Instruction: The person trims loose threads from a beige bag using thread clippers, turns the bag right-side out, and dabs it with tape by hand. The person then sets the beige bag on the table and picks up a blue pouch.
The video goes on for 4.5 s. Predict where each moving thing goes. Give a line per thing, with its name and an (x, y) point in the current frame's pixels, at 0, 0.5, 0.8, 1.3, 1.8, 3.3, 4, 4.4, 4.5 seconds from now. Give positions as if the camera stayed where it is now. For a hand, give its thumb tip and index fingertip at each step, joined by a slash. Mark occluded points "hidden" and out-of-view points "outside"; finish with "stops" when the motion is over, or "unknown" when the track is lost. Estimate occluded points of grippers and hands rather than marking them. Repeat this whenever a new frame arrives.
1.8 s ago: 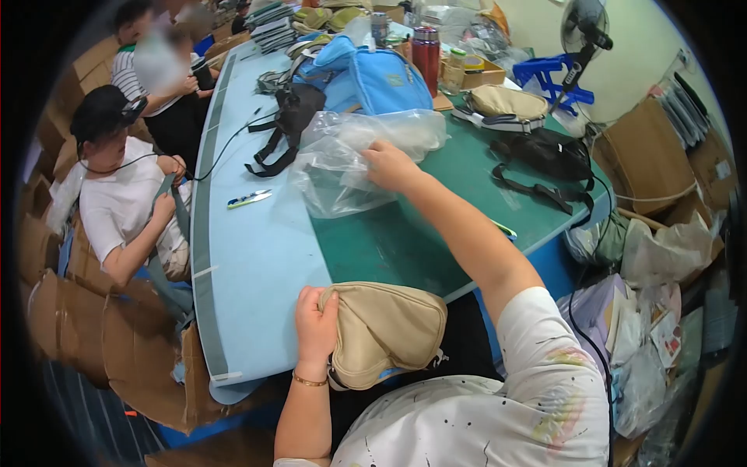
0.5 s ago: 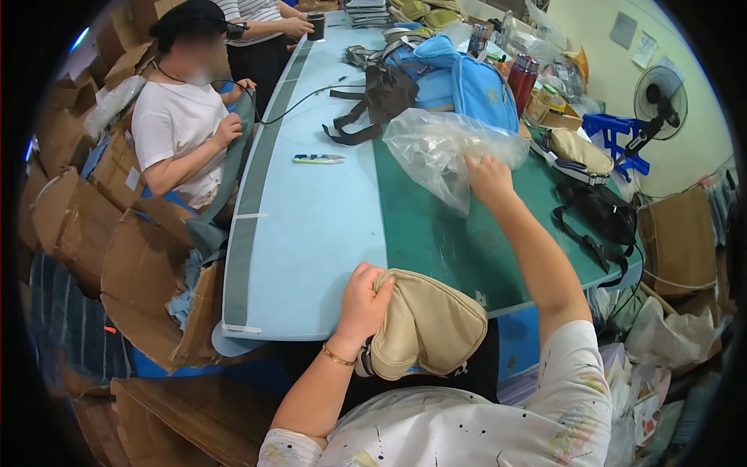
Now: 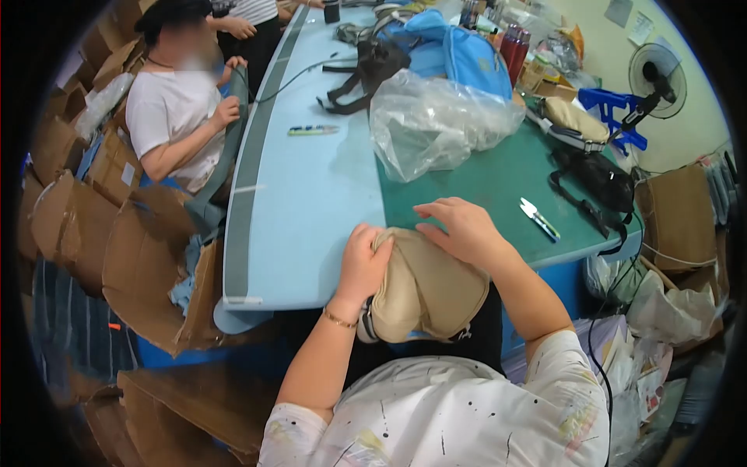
beige shoulder bag with striped strap: (425, 286) (421, 298) (425, 325) (408, 311) (368, 250) (347, 205) stops
clear plastic bag: (439, 124) (439, 124) (439, 124) (439, 124) (439, 112) (426, 116) stops
left hand: (390, 240)/(385, 239) (399, 269)/(400, 263) (414, 310)/(407, 293) (369, 276)/(376, 276) (323, 176)/(327, 181) (326, 154)/(324, 150) (325, 156)/(325, 148) (319, 149)/(326, 155) (319, 149)/(326, 155)
right hand: (424, 231)/(421, 212) (437, 265)/(433, 259) (448, 294)/(442, 294) (444, 255)/(431, 243) (438, 169)/(438, 154) (333, 145)/(335, 150) (336, 160)/(337, 158) (338, 161)/(334, 149) (338, 162)/(332, 150)

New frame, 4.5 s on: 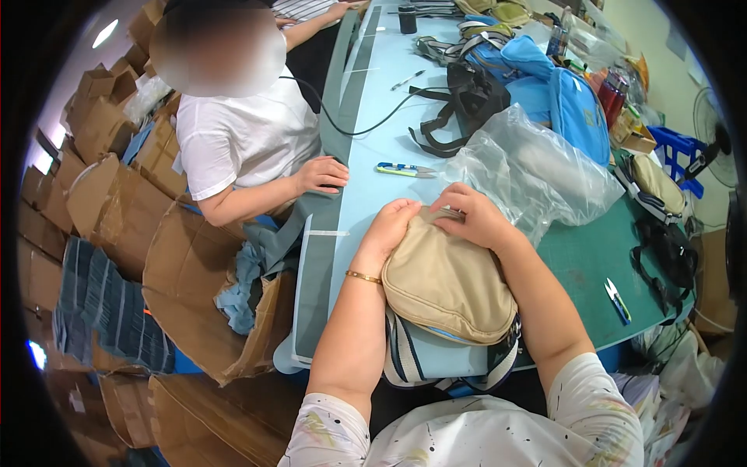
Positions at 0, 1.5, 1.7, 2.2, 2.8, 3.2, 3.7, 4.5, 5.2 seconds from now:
beige shoulder bag with striped strap: (448, 279) (453, 281) (454, 280) (459, 283) (459, 281) (460, 280) (457, 280) (458, 294) (456, 298)
clear plastic bag: (531, 173) (531, 173) (531, 173) (559, 188) stops
left hand: (417, 202)/(424, 208) (430, 223)/(431, 209) (432, 222)/(431, 209) (434, 223)/(432, 213) (434, 223)/(433, 215) (434, 223)/(430, 219) (432, 219)/(424, 216) (426, 239)/(421, 231) (434, 243)/(430, 231)
right hand: (442, 225)/(436, 210) (444, 224)/(439, 217) (444, 225)/(439, 213) (530, 170)/(526, 163) (521, 172)/(510, 148) (461, 112)/(459, 78) (461, 227)/(458, 212) (448, 237)/(451, 228) (443, 232)/(443, 231)

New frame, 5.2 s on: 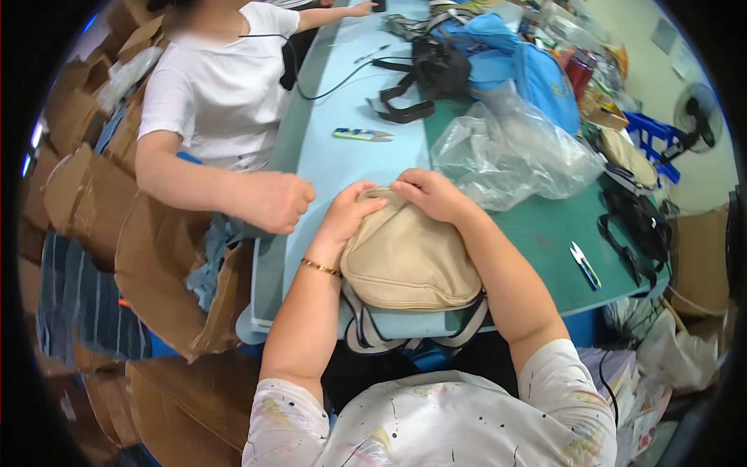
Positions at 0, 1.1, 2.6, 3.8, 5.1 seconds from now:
beige shoulder bag with striped strap: (409, 253) (423, 259) (470, 286) stops
roll of tape: hidden (503, 123) (448, 233) (468, 304) (505, 343)
left hand: (386, 199)/(383, 189) (392, 205)/(383, 198) (460, 273)/(458, 256) (481, 353)/(494, 339) (512, 390)/(521, 381)
right hand: (395, 188)/(396, 189) (435, 183)/(435, 170) (494, 264)/(500, 243) (494, 342)/(508, 334) (520, 360)/(532, 314)

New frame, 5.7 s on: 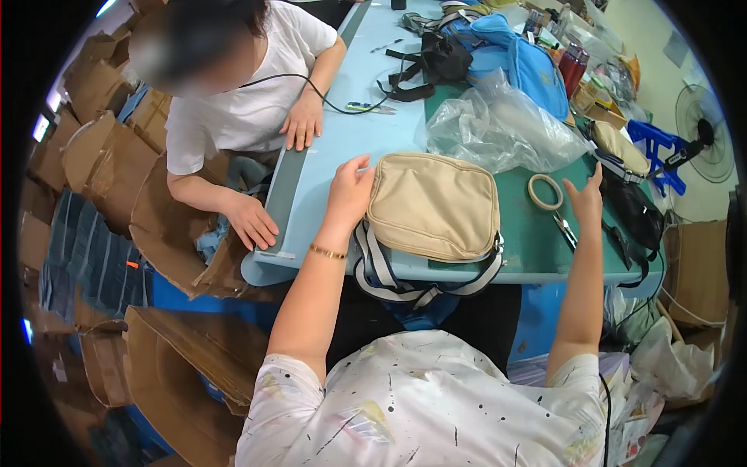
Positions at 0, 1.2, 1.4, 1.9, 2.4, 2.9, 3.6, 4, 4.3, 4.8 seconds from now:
beige shoulder bag with striped strap: (434, 207) (425, 246) (424, 246) (428, 248) (439, 252) (449, 250) (500, 189) (462, 192) (459, 198) (498, 189)
left hand: (372, 169)/(366, 158) (384, 211)/(381, 206) (384, 212)/(382, 206) (383, 211)/(383, 208) (389, 214)/(384, 208) (370, 207)/(380, 194) (442, 315)/(442, 267) (471, 335)/(472, 291) (465, 323)/(462, 301) (458, 327)/(458, 312)
right hand: (565, 183)/(594, 163) (389, 198)/(401, 183) (387, 200)/(399, 191) (392, 203)/(390, 197) (411, 223)/(399, 202) (494, 258)/(507, 227) (548, 217)/(538, 201) (520, 213)/(502, 199) (518, 219)/(503, 203) (542, 228)/(524, 213)

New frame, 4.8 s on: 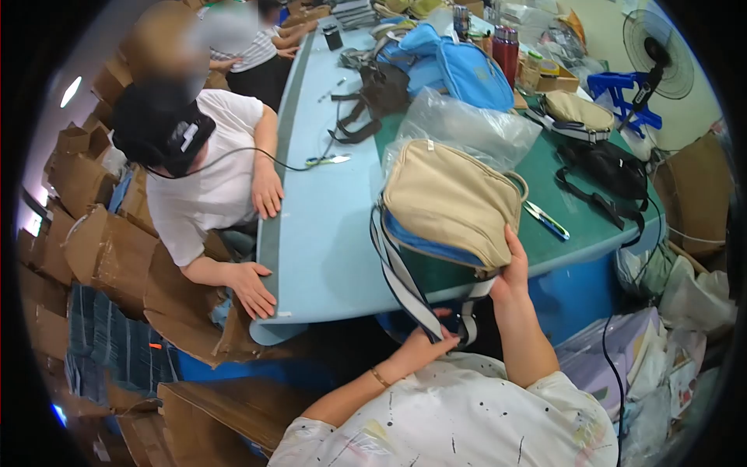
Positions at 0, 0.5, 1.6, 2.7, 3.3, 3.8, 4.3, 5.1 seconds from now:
beige shoulder bag with striped strap: (451, 204) (445, 218) (442, 243) (459, 253) (466, 246) (452, 272) (417, 328) (387, 292)
left hand: (454, 343)/(451, 328) (458, 336)/(443, 319) (397, 310)/(396, 299) (410, 292)/(385, 261) (421, 340)/(416, 315) (400, 375)/(399, 371) (395, 291)/(397, 291) (309, 241)/(323, 240)
right hand: (508, 227)/(488, 217) (501, 238)/(481, 230) (501, 259)/(492, 249) (518, 287)/(524, 253) (532, 254)/(530, 239) (529, 243)/(513, 236) (446, 280)/(435, 276) (450, 281)/(442, 267)

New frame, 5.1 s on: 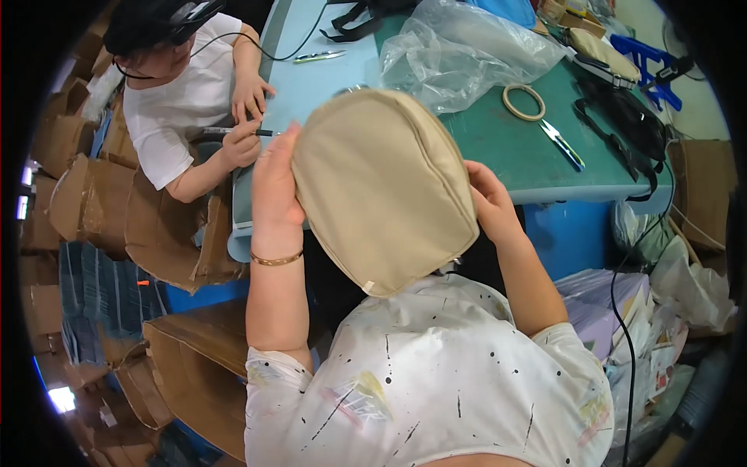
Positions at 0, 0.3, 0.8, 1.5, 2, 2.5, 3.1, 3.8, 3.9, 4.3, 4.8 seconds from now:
beige shoulder bag with striped strap: (383, 190) (408, 153) (508, 217) (479, 149) (468, 154) (478, 143) (622, 139) (610, 105) (610, 106) (619, 99) (619, 99)
left hand: (290, 124)/(307, 125) (273, 86)/(299, 67) (435, 83)/(466, 92) (384, 140)/(414, 146) (352, 177)/(374, 179) (398, 170)/(391, 157) (391, 172)/(392, 174) (392, 171)/(392, 172) (392, 170)/(390, 174) (391, 164)/(392, 168) (420, 162)/(414, 166)
right hand: (457, 185)/(448, 169) (436, 268)/(416, 247) (487, 222)/(454, 216) (544, 220)/(506, 195) (531, 200)/(525, 158) (552, 183)/(541, 141) (628, 204)/(619, 179) (623, 151)/(649, 156) (628, 157)/(651, 158) (651, 175)/(657, 167) (536, 24)/(538, 20)

